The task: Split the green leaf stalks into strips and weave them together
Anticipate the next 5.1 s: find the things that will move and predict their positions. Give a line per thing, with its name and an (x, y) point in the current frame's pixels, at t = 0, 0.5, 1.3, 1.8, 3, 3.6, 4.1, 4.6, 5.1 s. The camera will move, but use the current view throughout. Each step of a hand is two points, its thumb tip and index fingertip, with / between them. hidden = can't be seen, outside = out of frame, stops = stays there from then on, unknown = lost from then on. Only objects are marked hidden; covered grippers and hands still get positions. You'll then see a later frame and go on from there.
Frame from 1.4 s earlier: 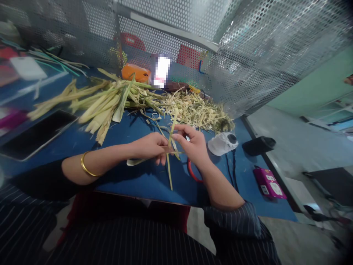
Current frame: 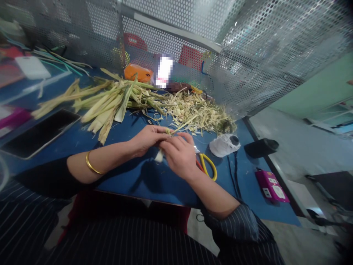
woven pale green leaf strips: (167, 132) (168, 133) (169, 134) (172, 137) (171, 134) (170, 133) (172, 140) (176, 150) (175, 154)
left hand: (174, 138)/(176, 135) (174, 136)/(173, 136) (172, 137)/(169, 132) (177, 142)/(174, 138) (171, 132)/(166, 131) (171, 134)/(168, 133) (172, 141)/(172, 142) (176, 155)/(175, 159) (181, 159)/(169, 163)
right hand: (166, 145)/(161, 146) (174, 132)/(176, 140) (176, 136)/(173, 137) (178, 134)/(179, 139) (177, 134)/(176, 136) (174, 138)/(175, 143) (171, 136)/(171, 139) (184, 127)/(183, 133) (179, 129)/(180, 137)

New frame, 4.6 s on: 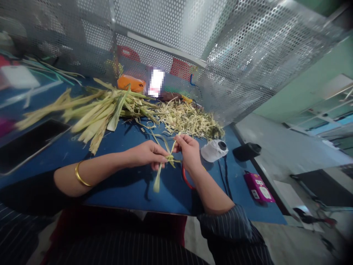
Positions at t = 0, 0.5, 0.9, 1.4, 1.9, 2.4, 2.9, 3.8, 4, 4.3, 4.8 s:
woven pale green leaf strips: (169, 158) (168, 162) (166, 149) (161, 139) (161, 140) (161, 138) (161, 139) (165, 151) (167, 151) (165, 155) (166, 148)
left hand: (169, 163)/(168, 166) (174, 166)/(163, 170) (168, 150)/(165, 154) (166, 141)/(163, 144) (167, 141)/(163, 141) (166, 136)/(163, 140) (164, 140)/(163, 139) (171, 153)/(167, 158) (171, 151)/(168, 157) (171, 159)/(162, 167) (169, 145)/(169, 152)
right hand: (176, 135)/(176, 140) (171, 137)/(172, 144) (171, 138)/(173, 142) (158, 154)/(153, 151) (156, 160)/(153, 160) (169, 143)/(168, 145) (171, 139)/(168, 149) (176, 137)/(174, 143) (181, 134)/(179, 133) (164, 146)/(164, 150) (181, 137)/(179, 138)

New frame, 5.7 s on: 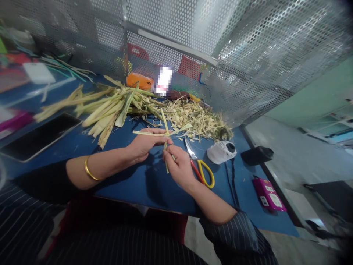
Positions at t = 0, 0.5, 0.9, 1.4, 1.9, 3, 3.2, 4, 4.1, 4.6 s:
woven pale green leaf strips: (167, 136) (168, 136) (168, 140) (165, 137) (169, 139) (164, 134) (164, 133) (165, 132) (164, 134) (162, 130)
left hand: (172, 140)/(172, 136) (169, 142)/(170, 139) (172, 140)/(170, 143) (170, 131)/(167, 140) (173, 139)/(164, 147) (166, 135)/(158, 145) (167, 136)/(166, 141) (170, 134)/(169, 136) (170, 135)/(170, 136) (167, 130)/(165, 133)
right hand: (165, 151)/(168, 162) (175, 142)/(177, 137) (170, 148)/(171, 158) (168, 149)/(169, 159) (177, 128)/(174, 134) (171, 134)/(169, 134) (170, 137)/(167, 136) (162, 143)/(158, 143) (169, 137)/(166, 137) (170, 134)/(169, 138)

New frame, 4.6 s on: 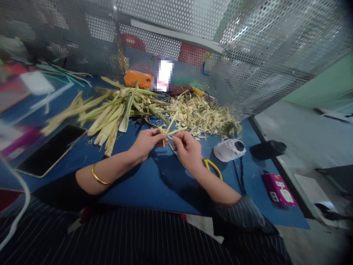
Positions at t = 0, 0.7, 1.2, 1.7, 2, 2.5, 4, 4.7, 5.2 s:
woven pale green leaf strips: (166, 134) (171, 139) (171, 139) (166, 135) (167, 136) (168, 137) (169, 139) (170, 139) (171, 155)
left hand: (171, 135)/(169, 137) (172, 145)/(175, 143) (174, 144)/(174, 145) (171, 135)/(169, 135) (171, 138)/(169, 136) (171, 142)/(167, 138) (170, 142)/(167, 138) (170, 145)/(171, 143) (169, 157)/(167, 163)
right hand: (174, 138)/(174, 141) (179, 138)/(174, 139) (178, 136)/(178, 135) (170, 144)/(170, 146) (182, 131)/(179, 131) (174, 138)/(173, 142) (173, 143)/(174, 146) (173, 139)/(175, 136) (175, 140)/(175, 145)

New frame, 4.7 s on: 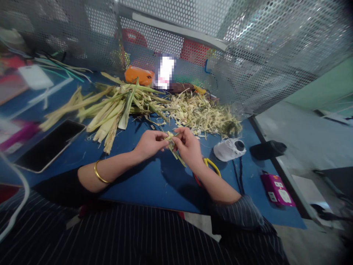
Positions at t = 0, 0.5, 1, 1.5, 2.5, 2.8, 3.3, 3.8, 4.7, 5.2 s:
woven pale green leaf strips: (170, 138) (171, 153) (174, 154) (169, 137) (168, 133) (166, 135) (168, 135) (166, 133) (169, 140) (171, 145)
left hand: (170, 143)/(171, 141) (168, 155)/(167, 161) (176, 160)/(170, 165) (172, 140)/(168, 146) (174, 137)/(169, 140) (172, 135)/(168, 136) (171, 137)/(169, 133) (170, 134)/(168, 132) (174, 139)/(172, 145) (174, 149)/(173, 154)
right hand: (173, 137)/(175, 134) (175, 139)/(175, 143) (174, 137)/(175, 142) (175, 134)/(175, 139) (163, 151)/(159, 146) (160, 157)/(158, 156) (159, 158)/(156, 157) (171, 140)/(173, 142) (176, 132)/(175, 136) (178, 132)/(176, 136)

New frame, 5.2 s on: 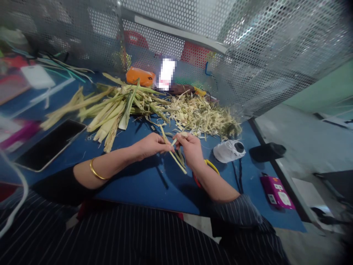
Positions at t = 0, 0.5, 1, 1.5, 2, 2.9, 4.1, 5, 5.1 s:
woven pale green leaf strips: (171, 146) (172, 150) (169, 138) (168, 137) (173, 134) (172, 141) (173, 154) (166, 135) (167, 134)
left hand: (174, 150)/(173, 155) (175, 154)/(164, 162) (172, 130)/(175, 141) (170, 135)/(169, 141) (171, 137)/(173, 132) (175, 143)/(174, 141) (176, 154)/(175, 158) (170, 130)/(169, 138) (172, 133)/(169, 137)
right hand: (178, 133)/(176, 137) (172, 139)/(174, 146) (192, 127)/(186, 132) (170, 144)/(172, 150) (186, 128)/(183, 131) (181, 131)/(180, 137) (175, 134)/(177, 142) (182, 133)/(180, 132) (177, 138)/(178, 144)

